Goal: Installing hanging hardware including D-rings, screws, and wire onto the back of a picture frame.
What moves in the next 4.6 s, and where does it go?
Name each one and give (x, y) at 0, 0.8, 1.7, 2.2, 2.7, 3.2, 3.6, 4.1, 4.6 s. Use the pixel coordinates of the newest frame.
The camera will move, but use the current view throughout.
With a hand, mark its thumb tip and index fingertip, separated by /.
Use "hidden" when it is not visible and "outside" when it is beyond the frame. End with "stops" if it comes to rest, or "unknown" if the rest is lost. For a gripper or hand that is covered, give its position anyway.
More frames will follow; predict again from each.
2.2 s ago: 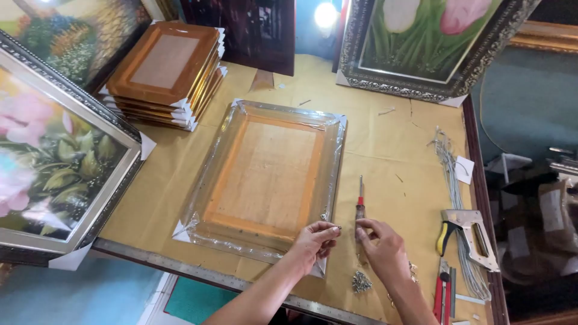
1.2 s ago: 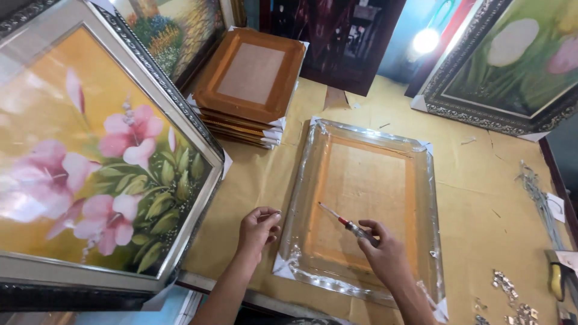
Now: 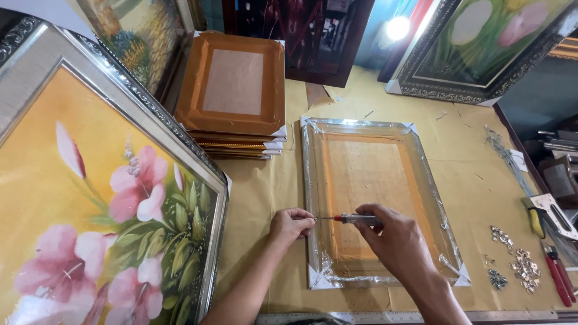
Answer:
screwdriver with red collar: (350, 218) (348, 220) (337, 215) (335, 212) stops
right hand: (357, 226)/(359, 213) (356, 227)/(357, 214) (349, 218)/(333, 205) (348, 214)/(338, 208) (348, 213)/(333, 208) (344, 211)/(330, 206) (346, 209)/(332, 205) stops

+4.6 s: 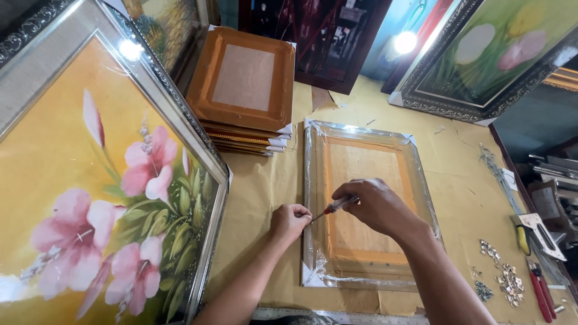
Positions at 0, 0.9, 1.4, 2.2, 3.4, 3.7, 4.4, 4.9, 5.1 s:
left hand: (306, 215)/(310, 213) (310, 225)/(310, 219) (313, 229)/(312, 220) (314, 228)/(313, 222) (314, 226)/(313, 217) (314, 227)/(310, 215) (311, 227)/(307, 204) (310, 227)/(303, 200) (310, 226)/(303, 200)
right hand: (346, 208)/(334, 201) (337, 211)/(332, 210) (347, 211)/(328, 202) (336, 213)/(327, 215) (350, 212)/(336, 218) (337, 198)/(336, 208) (345, 203)/(352, 211) (330, 195)/(333, 203) (332, 199)/(328, 187)

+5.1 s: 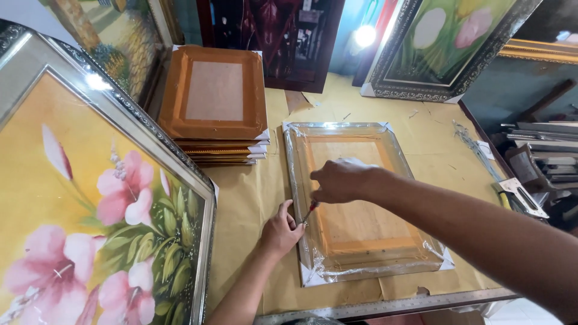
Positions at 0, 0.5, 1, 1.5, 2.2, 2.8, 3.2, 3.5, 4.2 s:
right hand: (315, 195)/(311, 184) (339, 198)/(334, 195) (307, 204)/(307, 208) (324, 198)/(315, 207) (328, 194)/(317, 206) (339, 204)/(322, 196) (322, 197)/(322, 199) (327, 206)/(311, 207) (332, 202)/(313, 196)

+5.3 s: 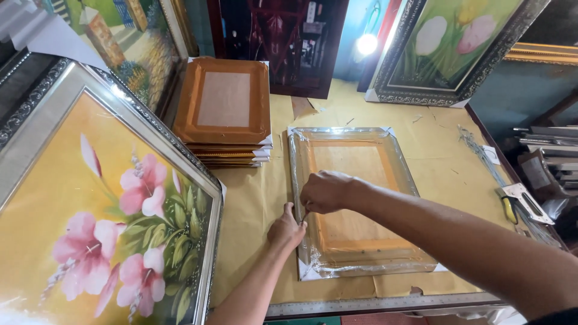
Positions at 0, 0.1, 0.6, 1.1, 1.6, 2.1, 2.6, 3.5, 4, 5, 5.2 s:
screwdriver with red collar: (307, 209) (307, 211) (310, 216) (311, 214) (308, 213) (313, 213) (311, 216) (314, 206) (310, 209) (331, 216) (374, 225)
left hand: (304, 223)/(292, 207) (304, 223)/(293, 207) (304, 223)/(293, 207) (305, 224)/(293, 208) (312, 231)/(294, 210) (309, 239)/(302, 228) (310, 239)/(305, 228) (308, 247)/(310, 226) (306, 245)/(310, 226) (308, 245)/(310, 226) (305, 234)/(310, 224)
right hand: (307, 207)/(306, 208) (307, 203)/(308, 205) (320, 214)/(313, 217) (312, 213)/(309, 196) (307, 209)/(306, 210) (312, 209)/(327, 204) (325, 214)/(321, 208) (312, 195)/(319, 196) (307, 204)/(308, 205) (339, 202)/(340, 207) (391, 228)/(383, 236)

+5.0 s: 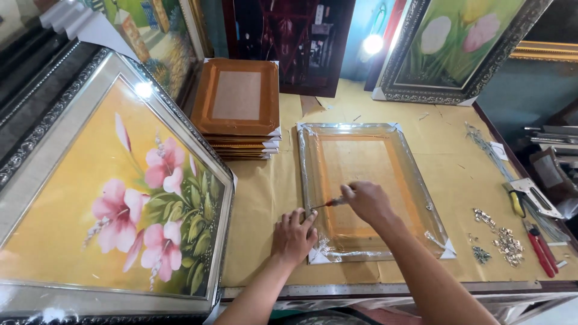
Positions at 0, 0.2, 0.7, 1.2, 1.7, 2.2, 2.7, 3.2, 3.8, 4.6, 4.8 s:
screwdriver with red collar: (335, 202) (376, 212) (405, 229) (406, 249) (405, 257) (398, 246) (373, 219) (371, 218) (381, 215) (491, 208) (495, 205)
left hand: (313, 231)/(315, 214) (311, 222)/(315, 213) (309, 215)/(318, 216) (307, 218)/(318, 219) (313, 216)/(317, 218) (314, 215)/(322, 220) (313, 216)/(318, 208) (315, 211)/(316, 210) (310, 209)/(311, 209) (485, 225)/(484, 222) (527, 231)/(527, 226)
right hand: (342, 189)/(344, 195) (393, 215)/(385, 224) (425, 236)/(413, 240) (426, 254)/(416, 262) (426, 262)/(415, 267) (419, 250)/(405, 252) (391, 222)/(382, 233) (389, 219)/(378, 226) (396, 219)/(388, 221) (495, 222)/(502, 209) (500, 222)/(504, 211)

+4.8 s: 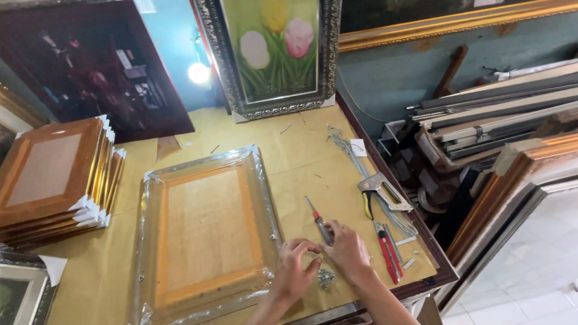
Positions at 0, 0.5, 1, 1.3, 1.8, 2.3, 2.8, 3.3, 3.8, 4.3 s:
staple gun with yellow and black handle: (383, 193) (383, 193) (389, 190) (382, 191) (349, 191) (352, 196) stops
single strand of hanging wire: hidden hidden hidden hidden hidden hidden (429, 203) (369, 189) (280, 220) (229, 261)
left hand: (320, 260)/(319, 254) (352, 233)/(353, 226) (406, 211)/(416, 196) (391, 194)/(373, 185) (353, 191)/(343, 183) (373, 201)/(365, 190) (410, 191)/(421, 205) (312, 159)/(314, 158) (236, 203)/(245, 206) (161, 250)/(174, 252)
right hand: (320, 245)/(326, 231) (362, 221)/(364, 215) (430, 219)/(430, 221) (409, 211)/(418, 200) (369, 205)/(378, 195) (413, 208)/(415, 206) (420, 198)/(417, 202) (431, 213)/(424, 219) (331, 201)/(330, 193) (167, 244)/(168, 244)

